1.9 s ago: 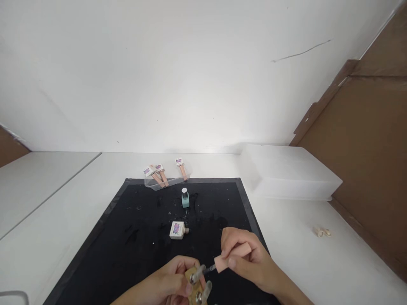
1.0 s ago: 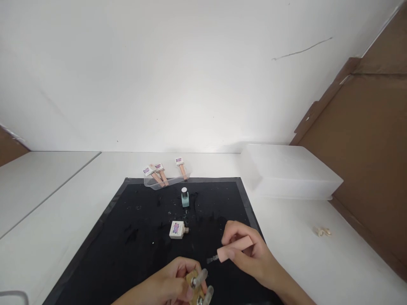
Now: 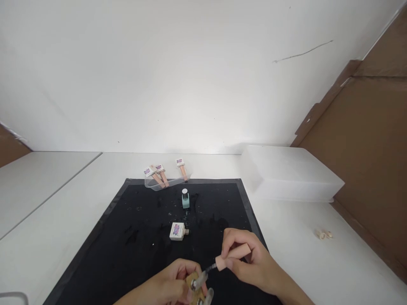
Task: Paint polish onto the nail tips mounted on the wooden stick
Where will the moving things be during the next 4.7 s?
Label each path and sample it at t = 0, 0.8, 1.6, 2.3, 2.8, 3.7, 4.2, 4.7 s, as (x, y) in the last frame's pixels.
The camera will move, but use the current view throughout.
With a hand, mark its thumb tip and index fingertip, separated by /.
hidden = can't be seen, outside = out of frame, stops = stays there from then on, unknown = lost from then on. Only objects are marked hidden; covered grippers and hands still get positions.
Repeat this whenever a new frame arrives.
wooden stick with nail tips: (199, 294) (198, 293) (196, 296) (195, 293) (194, 292) (221, 282) stops
pink polish brush cap: (231, 256) (226, 265) (231, 253) (232, 262) (233, 255) (237, 225) (239, 224) (232, 230)
left hand: (199, 298)/(202, 286) outside/(201, 296) (196, 304)/(199, 291) (195, 293)/(199, 281) (194, 290)/(197, 279) (207, 284)/(210, 266) (192, 280)/(193, 265) (176, 238)/(181, 222)
right hand: (225, 263)/(224, 265) (219, 268)/(215, 269) (220, 257)/(222, 264) (223, 269)/(222, 273) (223, 260)/(224, 270) (230, 220)/(230, 228) (233, 210)/(234, 227) (227, 219)/(226, 232)

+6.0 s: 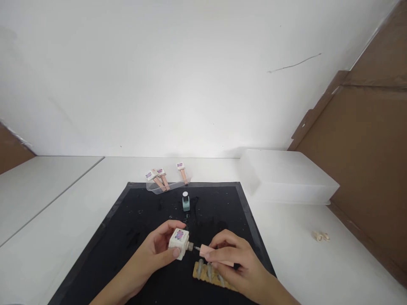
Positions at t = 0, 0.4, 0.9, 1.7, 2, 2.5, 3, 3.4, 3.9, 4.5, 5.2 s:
pink polish brush cap: (215, 256) (210, 260) (212, 257) (217, 251) (221, 244) (228, 236) (231, 246) (229, 252) (231, 251) (232, 254) (239, 243)
white square polish bottle: (179, 243) (178, 247) (181, 249) (179, 242) (181, 233) stops
left hand: (181, 246)/(186, 228) (179, 250)/(183, 236) (178, 249)/(186, 232) (173, 240)/(184, 224) (182, 234)/(186, 223) (176, 241)/(184, 221) (178, 277)/(197, 249) (193, 287)/(206, 245) (191, 281)/(206, 248) (190, 281)/(206, 250) (197, 289)/(207, 268)
right hand: (215, 259)/(201, 261) (214, 262)/(197, 264) (212, 262)/(196, 260) (216, 256)/(208, 253) (220, 247)/(213, 244) (227, 230)/(222, 237) (227, 254)/(230, 245) (228, 259)/(228, 250) (233, 263)/(231, 252) (235, 270)/(237, 260) (238, 252)/(240, 247)

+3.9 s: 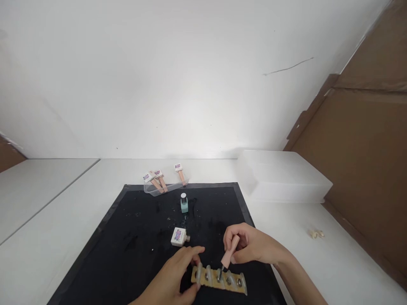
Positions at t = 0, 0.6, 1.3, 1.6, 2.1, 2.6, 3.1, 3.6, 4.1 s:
wooden stick with nail tips: (219, 280) (219, 280) (217, 283) (213, 266) (197, 254) (186, 271) (191, 281) (194, 282) (195, 282)
pink polish brush cap: (230, 252) (231, 255) (238, 243) (230, 229) (218, 234) (214, 243) (228, 241) (222, 261) (222, 263)
left hand: (191, 283)/(206, 249) (190, 283)/(205, 252) (197, 291)/(207, 269) (194, 269)/(196, 249) (182, 265)/(191, 234) (190, 266)/(189, 263) (198, 285)/(192, 277) (200, 286)/(194, 280) (200, 289)/(195, 279)
right hand: (233, 263)/(230, 253) (235, 270)/(237, 260) (238, 252)/(239, 247) (226, 229)/(225, 227) (218, 230)/(218, 232) (212, 249)/(214, 241) (228, 245)/(227, 231) (223, 265)/(218, 252) (222, 264)/(218, 252)

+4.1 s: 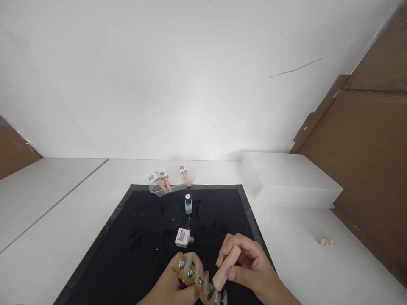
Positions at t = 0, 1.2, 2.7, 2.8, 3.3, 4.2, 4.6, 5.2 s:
pink polish brush cap: (226, 268) (223, 269) (222, 271) (223, 256) (223, 268) (224, 263) (225, 253) (226, 261)
left hand: (204, 292)/(199, 281) (201, 303)/(199, 291) outside/(197, 289) outside/(197, 288) (201, 301)/(196, 284) (209, 288)/(200, 282) (210, 288)/(202, 279) (207, 290)/(201, 281)
right hand: (227, 269)/(223, 256) (222, 264)/(222, 258) (217, 266)/(222, 263) (218, 258)/(223, 258) (217, 263)/(221, 260) (226, 261)/(224, 252) (225, 252)/(225, 247) (228, 255)/(226, 249)

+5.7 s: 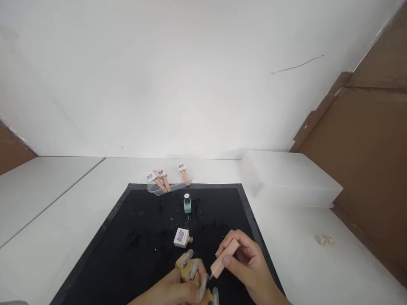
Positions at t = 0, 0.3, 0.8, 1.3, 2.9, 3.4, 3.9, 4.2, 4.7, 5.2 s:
pink polish brush cap: (225, 258) (226, 260) (224, 248) (223, 262) (225, 261) (221, 259) (224, 257) (226, 249) (221, 262) (231, 249)
left hand: (207, 294)/(200, 284) (206, 297)/(200, 287) outside/(202, 295) outside/(203, 293) outside/(204, 295) outside/(204, 296) outside/(204, 291) (202, 303)/(202, 289) (202, 301)/(202, 287) (207, 294)/(202, 285)
right hand: (222, 255)/(223, 250) (226, 253)/(226, 249) (221, 243)/(225, 247) (220, 249)/(224, 250) (217, 254)/(226, 261) (215, 252)/(225, 261) (217, 250)/(226, 256) (220, 244)/(228, 251) (217, 251)/(224, 255) (230, 234)/(231, 244)

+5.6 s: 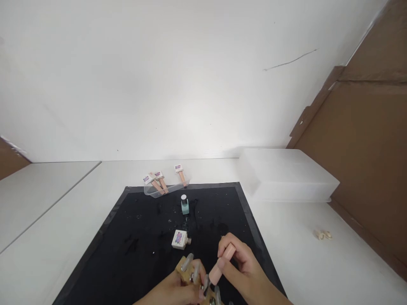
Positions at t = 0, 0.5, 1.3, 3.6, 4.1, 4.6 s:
wooden stick with nail tips: (199, 286) (199, 287) (199, 286) (200, 292) (205, 289) (211, 286)
pink polish brush cap: (221, 264) (222, 261) (226, 249) (223, 268) (221, 276) (231, 238)
left hand: (208, 296)/(202, 286) (209, 296)/(201, 288) (206, 289)/(199, 282) (213, 304)/(204, 296) unknown
right hand: (217, 253)/(221, 263) (217, 248)/(220, 258) (223, 238)/(224, 249) (217, 255)/(221, 260) (212, 259)/(219, 265) (225, 224)/(232, 237)

